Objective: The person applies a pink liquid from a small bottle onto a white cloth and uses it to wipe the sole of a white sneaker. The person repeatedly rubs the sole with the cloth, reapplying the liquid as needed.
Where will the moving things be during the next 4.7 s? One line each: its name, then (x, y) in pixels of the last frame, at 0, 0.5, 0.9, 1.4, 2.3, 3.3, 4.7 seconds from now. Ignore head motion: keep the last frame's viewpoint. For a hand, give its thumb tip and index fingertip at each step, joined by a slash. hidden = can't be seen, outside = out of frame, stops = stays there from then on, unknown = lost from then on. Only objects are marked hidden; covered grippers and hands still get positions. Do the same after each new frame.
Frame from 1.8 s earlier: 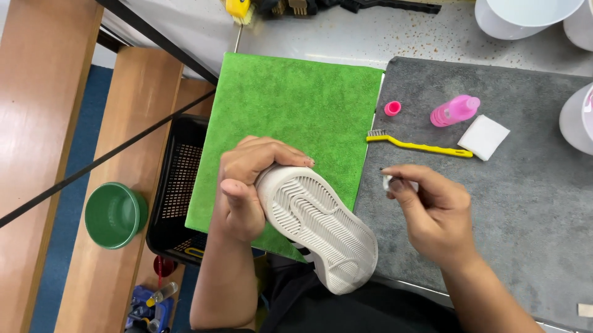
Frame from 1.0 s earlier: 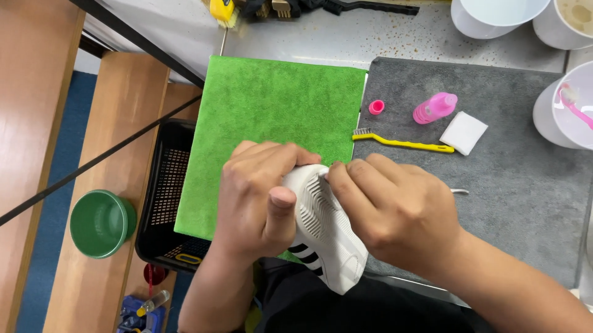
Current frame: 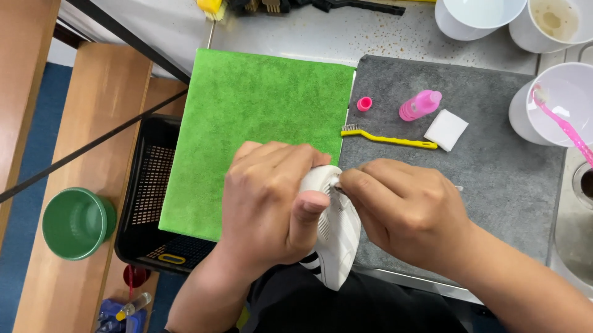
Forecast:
white sneaker with black stripes: (332, 228) (332, 233) (332, 231) (335, 226) (335, 241) (344, 236) (345, 229)
thin metal pick tool: (458, 188) (460, 195) (464, 192) (464, 179) (467, 211) (475, 193) (473, 192)
left hand: (323, 200)/(321, 178) (332, 205)/(322, 183) (324, 204)/(319, 181) (322, 194)/(321, 178) (337, 196)/(324, 183) (339, 193)/(329, 178) (330, 201)/(329, 178)
right hand: (353, 184)/(347, 186) (352, 196)/(347, 197) (353, 188)/(349, 193) (365, 165)/(357, 181) (353, 216)/(343, 211) (357, 194)/(346, 193) (369, 178)/(357, 180)

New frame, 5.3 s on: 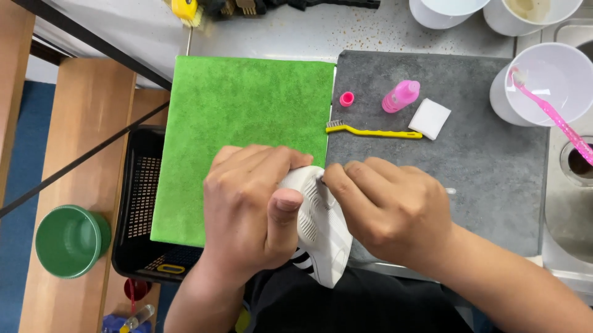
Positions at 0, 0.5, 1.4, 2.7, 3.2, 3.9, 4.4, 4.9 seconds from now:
white sneaker with black stripes: (319, 226) (318, 224) (322, 221) (327, 223) (325, 208) (332, 205) (333, 215) (324, 208)
small white cloth: (321, 176) (317, 189) hidden (330, 198) (341, 177) (324, 167) (325, 174) hidden
left hand: (294, 193)/(306, 172) (301, 192)/(308, 175) (310, 192)/(310, 173) (302, 203)/(316, 173) (278, 191)/(307, 167) (312, 191)/(315, 167) (318, 201)/(316, 169) (304, 193)/(312, 167)
right hand: (349, 174)/(335, 172) (337, 190)/(326, 190) (337, 193)/(322, 186) (350, 201)/(338, 198) (342, 186)/(350, 180) (353, 177)/(340, 174) (353, 174)/(347, 183) (352, 185)/(343, 188)

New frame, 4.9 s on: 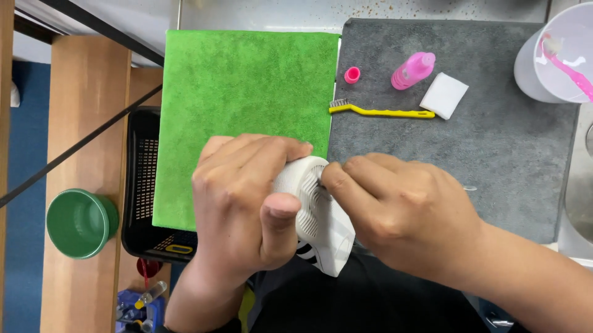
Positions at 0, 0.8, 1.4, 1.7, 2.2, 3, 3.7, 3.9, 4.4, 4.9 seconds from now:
white sneaker with black stripes: (318, 215) (316, 219) (312, 220) (316, 211) (314, 219) (277, 208) (273, 201) (272, 199) (301, 214) (303, 225)
small white cloth: hidden hidden (312, 202) hidden hidden (346, 209) (339, 208) (341, 207) (337, 192) (313, 182)
thin metal pick tool: (467, 188) (459, 189) (460, 205) (454, 220) (463, 225) (359, 206) (355, 200) (354, 197) (350, 191) hidden
left hand: (289, 207)/(308, 164) (292, 202)/(306, 161) (301, 188)/(308, 162) (305, 206)/(309, 168) (304, 209)/(309, 169) (152, 190)/(257, 162) (148, 176)/(252, 153) (154, 172)/(252, 150) (290, 179)/(303, 169) (307, 186)/(302, 183)
right hand: (353, 181)/(343, 184) (345, 186)/(330, 185) (329, 212)/(331, 206) (344, 226)/(317, 216) (346, 221)/(327, 219) (350, 215)/(341, 214) (344, 212)/(336, 215) (348, 210)/(335, 213) (347, 201)/(335, 183) (333, 193)/(333, 184)

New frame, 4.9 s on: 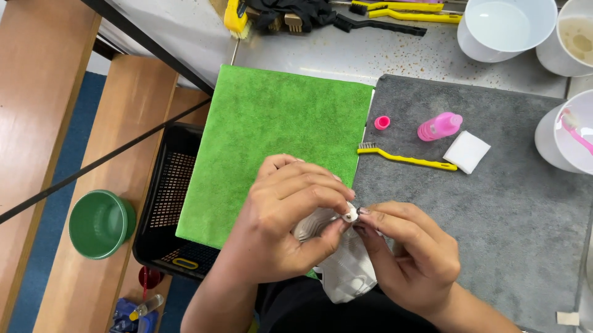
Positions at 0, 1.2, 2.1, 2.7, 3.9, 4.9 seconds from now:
white sneaker with black stripes: (341, 252) (351, 244) (349, 255) (353, 251) (364, 254) (351, 256)
small white cloth: (350, 214) (373, 212) (375, 214) (368, 209) (386, 197) (380, 198)
left hand: (348, 216)/(344, 214) (358, 220)/(346, 198) (355, 214)/(350, 209) (358, 212)/(353, 203) (365, 206)/(366, 207) (369, 215)/(359, 208)
right hand: (365, 226)/(367, 218) (390, 210)/(391, 208) (365, 221)/(365, 203) (372, 210)/(370, 207) (394, 217)/(381, 201) (379, 217)/(384, 212)

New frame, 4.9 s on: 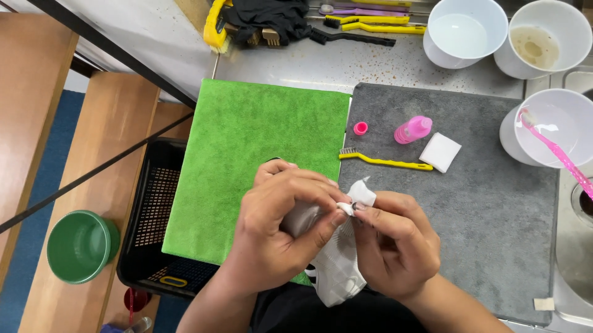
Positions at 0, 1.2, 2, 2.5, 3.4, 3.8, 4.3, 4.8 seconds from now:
small white cloth: (357, 197) (353, 208) (371, 209) (370, 215) (363, 206) (360, 203) (362, 197) (360, 179)
small pink bottle: (412, 130) (412, 130) (404, 161) (396, 168) (413, 109) (404, 120) stops
left hand: (346, 214)/(337, 207) (345, 207)/(340, 210) (371, 217)/(353, 215) (374, 221)/(356, 217) (362, 211)/(347, 212) (359, 211)/(346, 209) (355, 204)/(347, 205) (347, 200)/(346, 193)
right hand: (358, 216)/(362, 211) (458, 170)/(474, 155) (390, 157)/(400, 129) (395, 158)/(395, 140) (391, 124)/(404, 104) (403, 142)/(440, 105) (359, 214)/(373, 181) (357, 191)/(350, 185)

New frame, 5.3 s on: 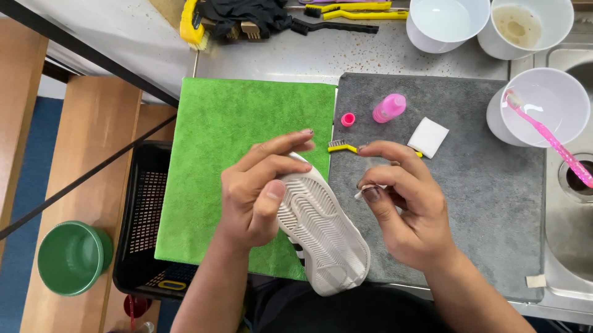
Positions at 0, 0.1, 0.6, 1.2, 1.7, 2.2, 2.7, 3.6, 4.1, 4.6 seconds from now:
white sneaker with black stripes: (320, 227) (322, 228) (331, 228) (338, 226) (343, 235) (338, 238) (342, 225) stops
small white cloth: (365, 191) (360, 194) (347, 185) (337, 179) (337, 177) (343, 178) (349, 179) (351, 185) (352, 188) (338, 189)
thin metal pick tool: hidden hidden hidden (432, 186) (460, 204) (461, 210) (474, 187) (456, 212) (459, 210) (462, 208)
left hand: (279, 182)/(309, 171) (275, 179)/(307, 169) (292, 170)/(314, 168) (296, 173)/(314, 172) (320, 181)/(327, 184) (313, 190)/(323, 187) (303, 174)/(322, 178) (312, 194)/(322, 187) (296, 187)/(319, 183) (302, 189)/(321, 183)
right hand: (369, 185)/(361, 191) (363, 189)/(355, 192) (340, 187)/(344, 180) (347, 183)/(340, 177) (360, 185)/(358, 193) (353, 196)/(358, 209) (365, 184)/(359, 183) (353, 207)/(345, 207) (369, 193)/(360, 187) (363, 193)/(354, 194)

